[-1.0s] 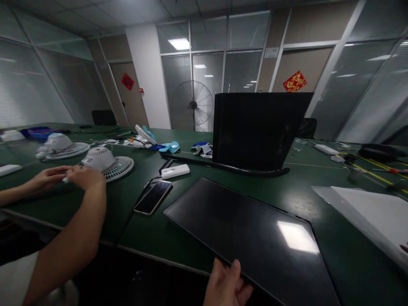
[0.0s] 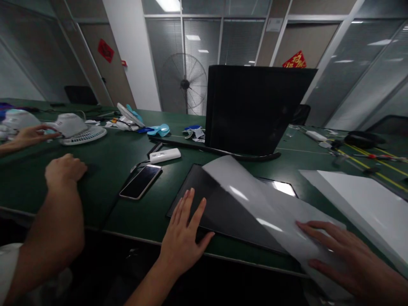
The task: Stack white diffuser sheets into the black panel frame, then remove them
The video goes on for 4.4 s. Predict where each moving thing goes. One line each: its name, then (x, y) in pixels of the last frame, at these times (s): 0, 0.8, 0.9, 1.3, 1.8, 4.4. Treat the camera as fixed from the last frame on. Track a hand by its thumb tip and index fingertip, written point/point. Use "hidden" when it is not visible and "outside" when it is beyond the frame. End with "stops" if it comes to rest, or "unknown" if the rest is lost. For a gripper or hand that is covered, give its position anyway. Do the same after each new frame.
translucent diffuser sheet: (277, 212) (243, 204) (243, 204) (243, 204) (243, 204) hidden
opaque white sheet: (370, 207) (370, 207) (370, 207) (327, 202) (277, 197) (238, 202)
left hand: (206, 226)/(206, 201) (210, 230)/(210, 205) (210, 230)/(210, 206) (214, 227)/(211, 208) (202, 211)/(189, 189) (200, 214)/(190, 190)

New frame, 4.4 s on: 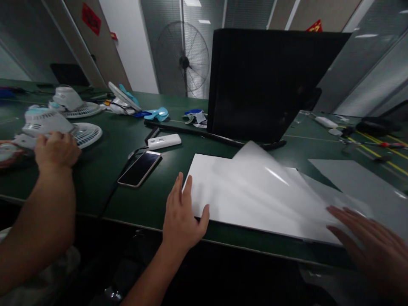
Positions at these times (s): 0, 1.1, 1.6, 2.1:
translucent diffuser sheet: (363, 189) (363, 189) (298, 192) (271, 193)
left hand: (202, 204)/(192, 179) (201, 206)/(199, 193) (201, 206)/(200, 196) (201, 203)/(191, 182)

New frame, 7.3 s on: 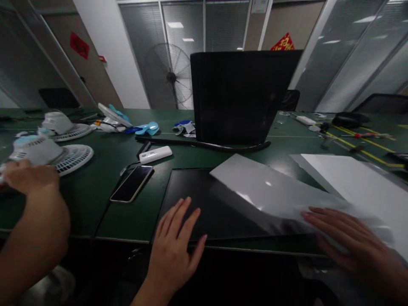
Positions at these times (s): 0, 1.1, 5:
translucent diffuser sheet: (360, 187) (360, 187) (249, 211)
translucent diffuser sheet: (284, 197) (238, 200) hidden
left hand: (196, 235)/(198, 214) (171, 217)/(182, 207) (179, 214)/(183, 208)
right hand: (322, 237)/(309, 217) (306, 228)/(306, 208) (332, 236)/(317, 244)

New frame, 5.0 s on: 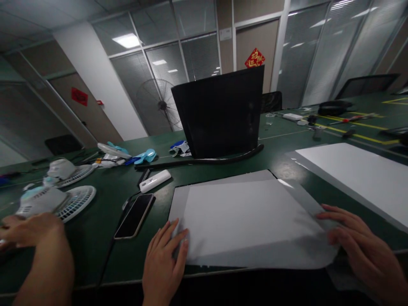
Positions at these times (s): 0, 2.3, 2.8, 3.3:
opaque white sheet: (360, 174) (272, 200) (248, 210) (244, 213)
translucent diffuser sheet: (252, 223) (217, 219) (217, 219) hidden
left hand: (184, 240)/(188, 232) (187, 246)/(169, 217) (182, 236)/(169, 215) (179, 243)/(179, 224)
right hand: (341, 234)/(332, 246) (338, 251)/(325, 222) (317, 262)/(301, 238) unknown

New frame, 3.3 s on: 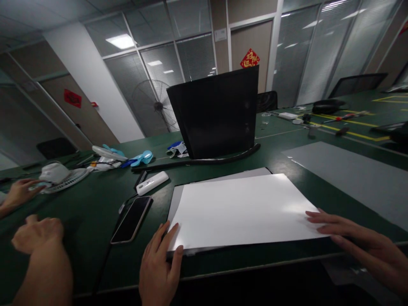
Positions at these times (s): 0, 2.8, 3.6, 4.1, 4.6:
translucent diffuser sheet: (357, 176) (293, 190) (237, 211) stops

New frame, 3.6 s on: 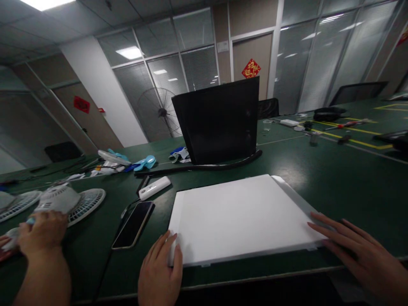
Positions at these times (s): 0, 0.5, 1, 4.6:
translucent diffuser sheet: (239, 218) (238, 218) (237, 219) outside
opaque white sheet: (237, 219) (237, 219) (237, 219) (376, 248)
left hand: (176, 246)/(176, 235) (176, 246)/(176, 237) (175, 247)/(176, 236) (303, 200)/(299, 200)
right hand: (328, 246)/(311, 225) (313, 244)/(312, 214) (312, 244)/(307, 215) outside

